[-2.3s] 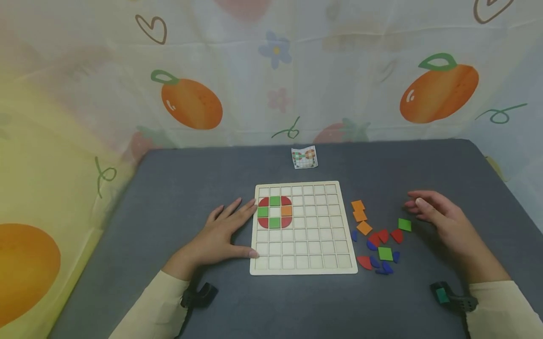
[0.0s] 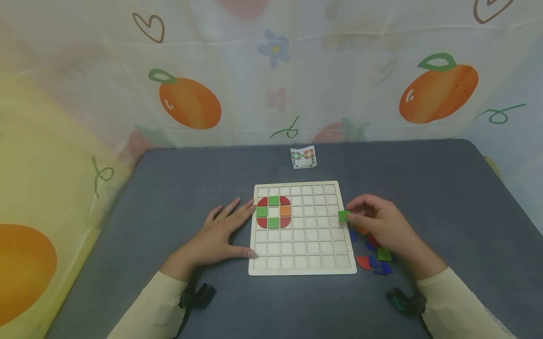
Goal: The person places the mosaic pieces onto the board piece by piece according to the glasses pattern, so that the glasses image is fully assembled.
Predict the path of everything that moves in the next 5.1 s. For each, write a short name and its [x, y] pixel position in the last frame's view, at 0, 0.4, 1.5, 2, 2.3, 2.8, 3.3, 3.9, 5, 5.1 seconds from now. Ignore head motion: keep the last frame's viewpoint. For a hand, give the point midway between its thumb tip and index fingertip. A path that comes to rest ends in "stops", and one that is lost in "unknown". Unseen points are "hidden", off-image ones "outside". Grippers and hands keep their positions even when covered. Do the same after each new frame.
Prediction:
green square tile: [344, 217] [321, 213] [297, 210] stops
right hand: [340, 214] [316, 210] [293, 208] [293, 205] [297, 197] [325, 179] [350, 176] [352, 192] [348, 203] [349, 204]

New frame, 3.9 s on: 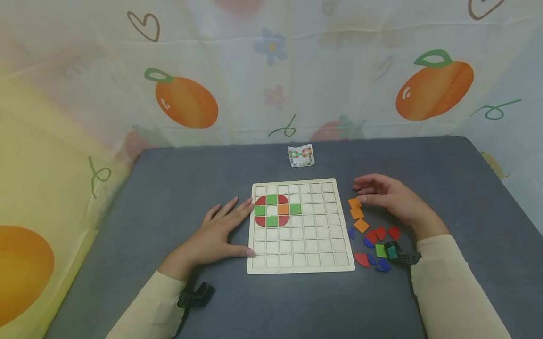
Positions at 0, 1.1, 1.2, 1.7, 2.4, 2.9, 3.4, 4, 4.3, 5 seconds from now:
orange square tile: [355, 202] [356, 202] [358, 204] [354, 200] [333, 197] [309, 207] stops
right hand: [350, 190] [346, 201] [347, 202] [345, 197] [329, 194] [306, 204] [303, 203] [301, 198] [309, 188] [341, 175]

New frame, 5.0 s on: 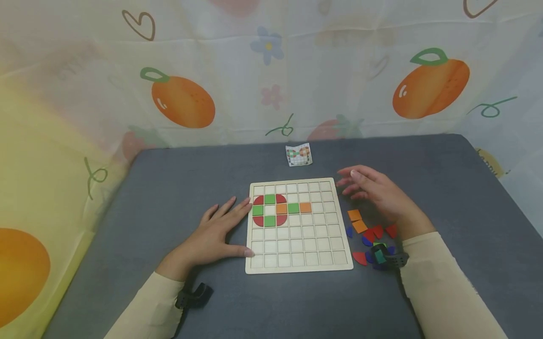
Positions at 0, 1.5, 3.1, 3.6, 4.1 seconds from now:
orange square tile: [355, 216] [352, 204] [319, 197] stops
right hand: [339, 174] [342, 204] [316, 191] [312, 194] [312, 197]

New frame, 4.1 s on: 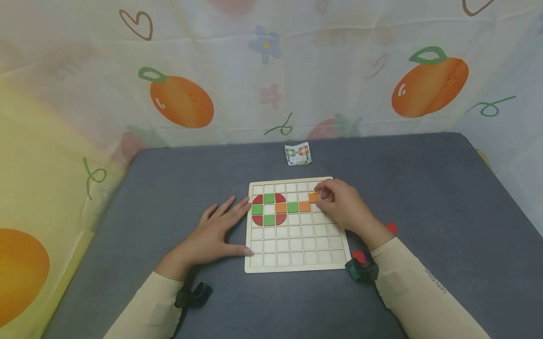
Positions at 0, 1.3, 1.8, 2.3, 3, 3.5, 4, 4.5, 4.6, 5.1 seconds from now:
orange square tile: [359, 226] [359, 226] [359, 226] [359, 226] [359, 226] [359, 226] [359, 226] [358, 224] [358, 224] [357, 213]
right hand: [311, 197] [310, 195] [310, 192] [317, 177] [339, 170] [348, 181] [349, 200] [342, 216] [341, 217] [343, 210]

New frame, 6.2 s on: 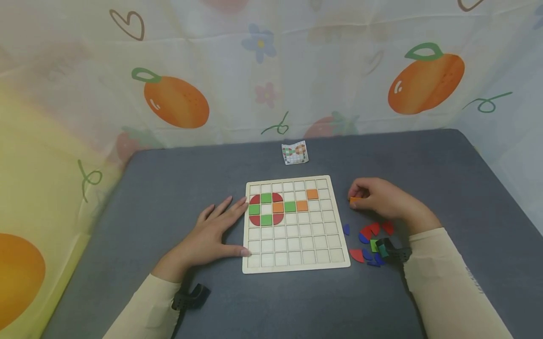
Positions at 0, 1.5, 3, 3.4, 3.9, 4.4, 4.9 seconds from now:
orange square tile: [354, 202] [326, 203] stops
red quarter-circle tile: [388, 228] [388, 228] [388, 228] [391, 227] [387, 218] [363, 208] [318, 193]
right hand: [343, 203] [321, 197] [377, 222] [382, 227] [376, 219] [353, 207] [309, 194]

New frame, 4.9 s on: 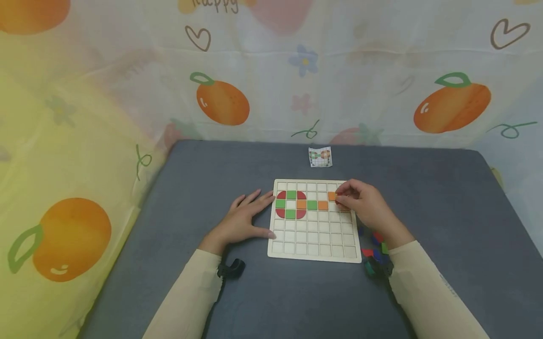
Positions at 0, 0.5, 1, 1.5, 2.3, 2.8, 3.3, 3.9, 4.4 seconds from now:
red quarter-circle tile: [339, 197] [323, 195] stops
right hand: [331, 196] [318, 192] [316, 193] [316, 194] [339, 180] [374, 191] [379, 218] [380, 227] [382, 226]

